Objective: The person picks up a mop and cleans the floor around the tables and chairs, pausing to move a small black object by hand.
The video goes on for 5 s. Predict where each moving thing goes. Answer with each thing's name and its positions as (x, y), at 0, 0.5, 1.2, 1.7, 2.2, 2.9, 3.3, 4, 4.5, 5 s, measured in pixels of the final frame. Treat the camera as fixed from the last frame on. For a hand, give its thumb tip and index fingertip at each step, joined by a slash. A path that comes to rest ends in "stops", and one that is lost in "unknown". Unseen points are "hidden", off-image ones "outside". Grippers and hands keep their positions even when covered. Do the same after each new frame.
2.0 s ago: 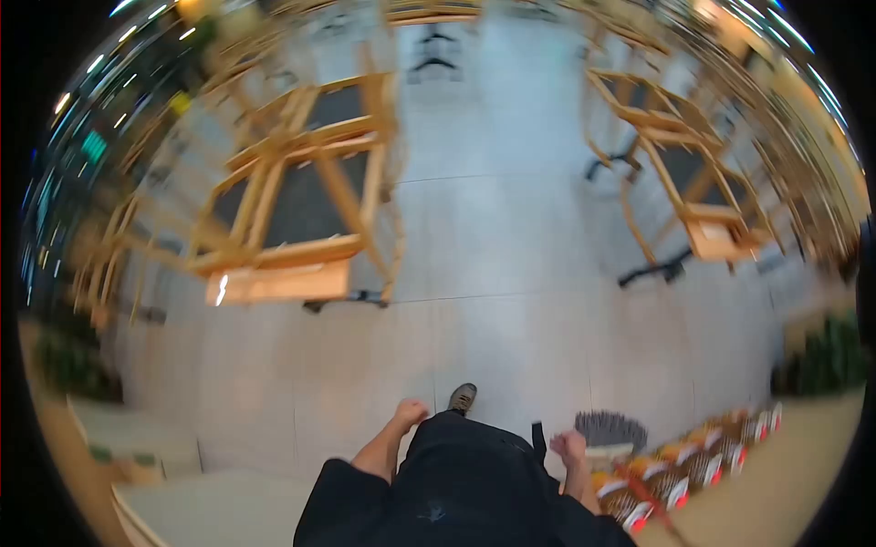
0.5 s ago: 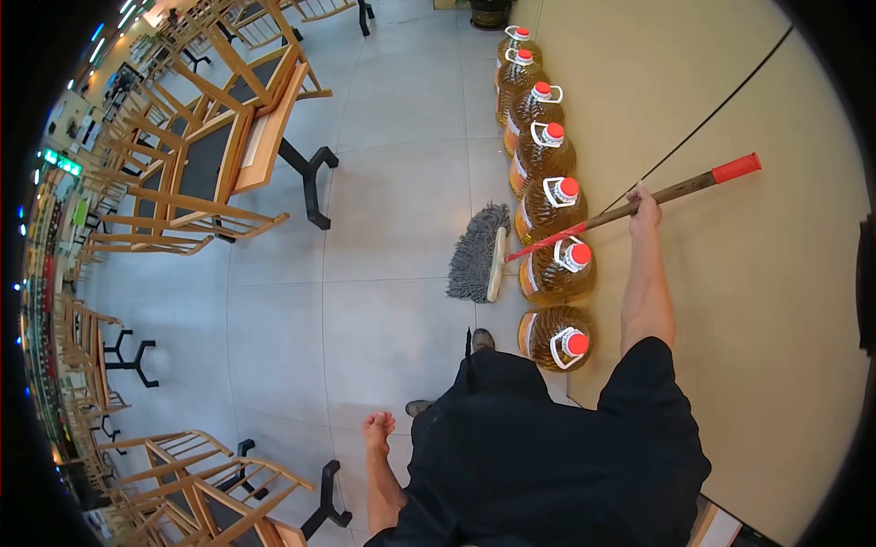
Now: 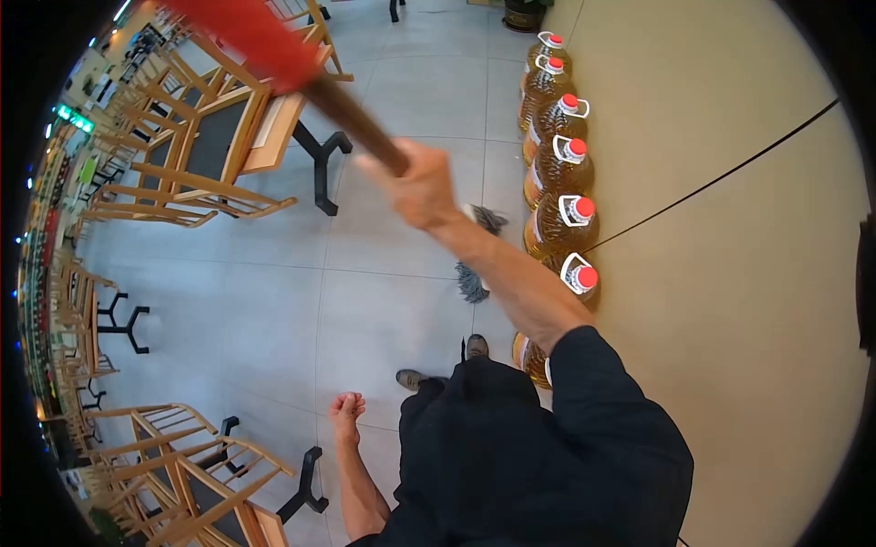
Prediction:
gray string mop with red and wooden handle: (390, 157) (301, 341) (325, 359) (323, 359) (268, 406) (363, 364) (382, 367) (404, 341) (260, 299) (191, 284)
left hand: (351, 394)/(353, 396) (299, 408)/(302, 406) (327, 504)/(332, 483) (390, 541)/(367, 511) outside (540, 473)/(515, 462) (587, 450)/(567, 453) (593, 385)/(579, 394) (367, 327)/(368, 334) (243, 304)/(242, 309)
right hand: (361, 167)/(377, 167) (265, 409)/(260, 401) (370, 402)/(360, 402) (366, 376)/(368, 374) (310, 401)/(315, 397) (444, 385)/(448, 383) (462, 382)/(470, 383) (465, 360)/(467, 357) (349, 336)/(352, 325) (250, 318)/(251, 319)

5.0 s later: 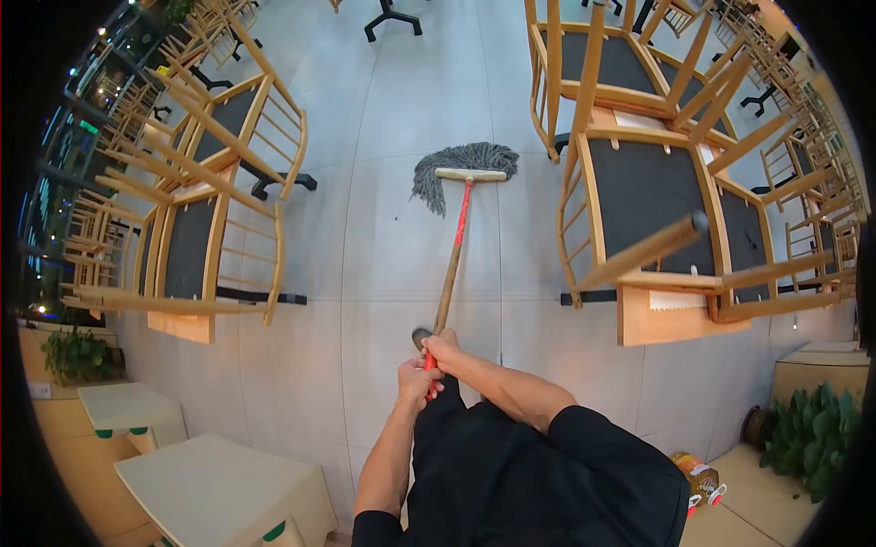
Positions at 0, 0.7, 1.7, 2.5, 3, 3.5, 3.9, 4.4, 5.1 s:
gray string mop with red and wooden handle: (457, 243) (446, 86) (460, 5) outside (436, 0) outside outside (334, 1) (277, 28)
left hand: (442, 374)/(435, 365) (424, 149)/(427, 151) (448, 19)/(450, 23) outside outside outside outside outside (310, 12)/(310, 16)
right hand: (427, 342)/(426, 344) (419, 146)/(421, 146) (445, 31)/(446, 32) (429, 24)/(430, 26) (444, 20)/(443, 24) (432, 20)/(432, 21) outside/(402, 1) (363, 5)/(360, 7) (304, 29)/(303, 32)

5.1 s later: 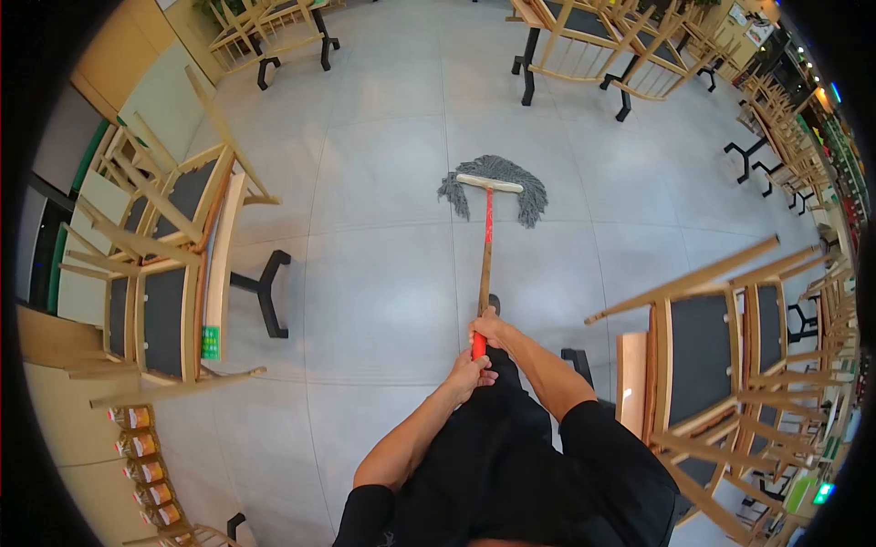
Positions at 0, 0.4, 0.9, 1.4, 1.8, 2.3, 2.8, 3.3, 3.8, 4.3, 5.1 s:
gray string mop with red and wooden handle: (487, 242) (493, 140) (474, 66) (463, 33) (452, 14) (437, 14) (424, 21) (378, 18) (342, 16) (308, 26) (244, 55)
left hand: (487, 357)/(486, 350) (497, 219)/(496, 219) (484, 109)/(484, 111) (471, 57)/(470, 61) (454, 32)/(451, 33) (427, 15)/(425, 17) (440, 5)/(439, 9) (419, 1)/(421, 2) (384, 3)/(385, 5) (347, 13)/(348, 14) (272, 39)/(275, 41)
right hand: (469, 326)/(483, 313) (476, 209)/(488, 206) (469, 109)/(473, 111) (458, 65)/(461, 66) (442, 37)/(444, 38) (434, 40)/(435, 41) (430, 41)/(432, 44) (397, 35)/(397, 39) (369, 23)/(368, 25) (339, 25)/(337, 28) (267, 54)/(267, 56)

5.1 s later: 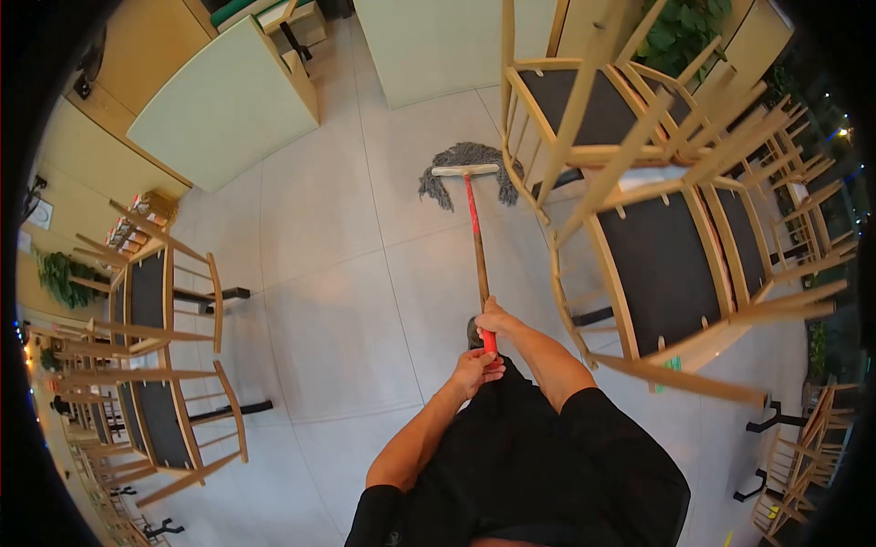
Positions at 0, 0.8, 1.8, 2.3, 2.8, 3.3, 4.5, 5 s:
gray string mop with red and wooden handle: (476, 235) (410, 104) (354, 113) (323, 179) (349, 277) (384, 416) hidden hidden
left hand: (494, 352)/(498, 353) (411, 153)/(414, 157) (337, 156)/(334, 163) (320, 247)/(321, 252) (353, 406)/(352, 403) outside/(389, 546) unknown
right hand: (478, 320)/(487, 305) (410, 155)/(416, 154) (353, 153)/(355, 152) (328, 222)/(336, 218) (351, 336)/(364, 329) (380, 473)/(401, 461) unknown

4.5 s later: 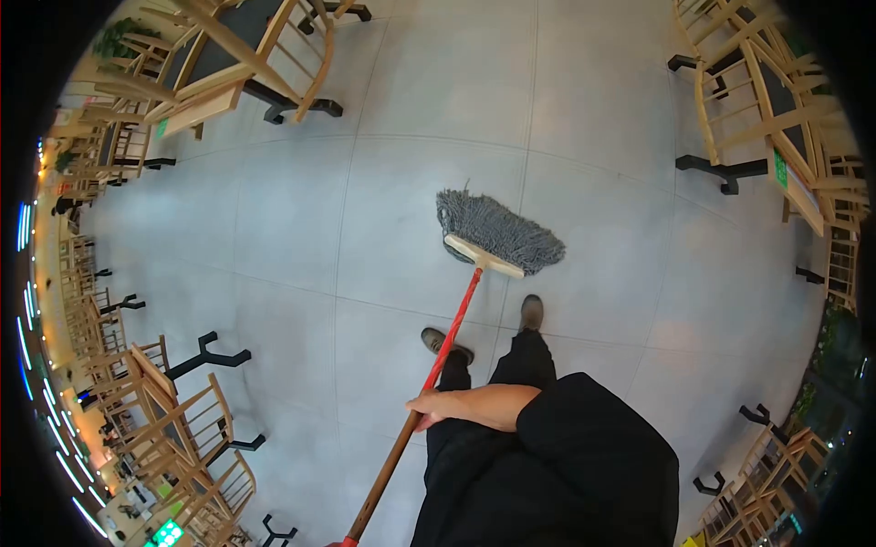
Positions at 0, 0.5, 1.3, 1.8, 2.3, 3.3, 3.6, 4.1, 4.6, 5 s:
gray string mop with red and wooden handle: hidden hidden (380, 157) (384, 4) outside outside outside outside outside outside

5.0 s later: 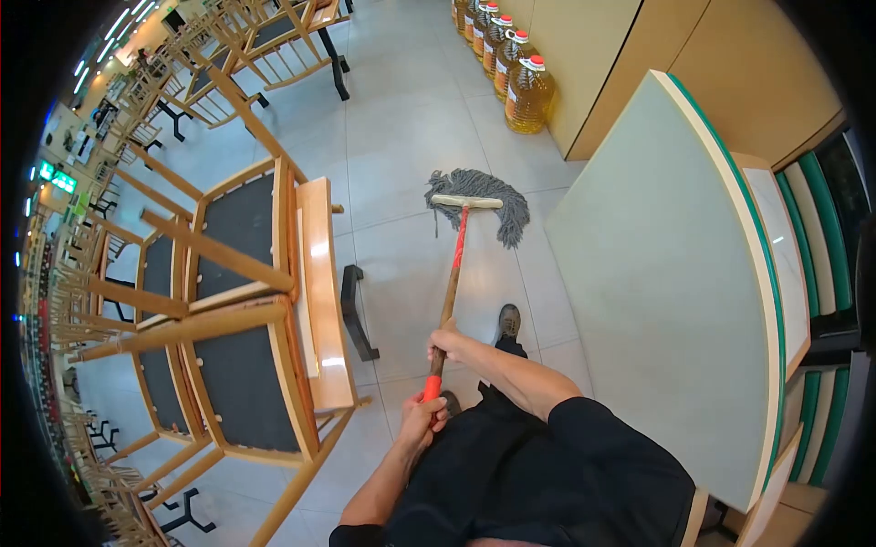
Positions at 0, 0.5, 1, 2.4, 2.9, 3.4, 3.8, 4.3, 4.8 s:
gray string mop with red and wooden handle: (456, 268) (462, 145) (427, 82) (385, 161) (349, 149) (409, 123) (490, 95) (402, 105) (280, 154)
left hand: (446, 401)/(439, 392) (487, 222)/(480, 224) (443, 120)/(437, 121) (485, 112)/(482, 122) (438, 74)/(439, 88) (512, 47)/(514, 61) (574, 2)/(577, 16) (478, 11)/(481, 25) (341, 77)/(341, 87)
right hand: (429, 342)/(437, 333) (457, 213)/(464, 203) (425, 130)/(425, 127) (431, 194)/(433, 199) (401, 170)/(401, 172) (448, 139)/(447, 143) (532, 97)/(535, 102) (440, 110)/(437, 115) (310, 156)/(310, 157)

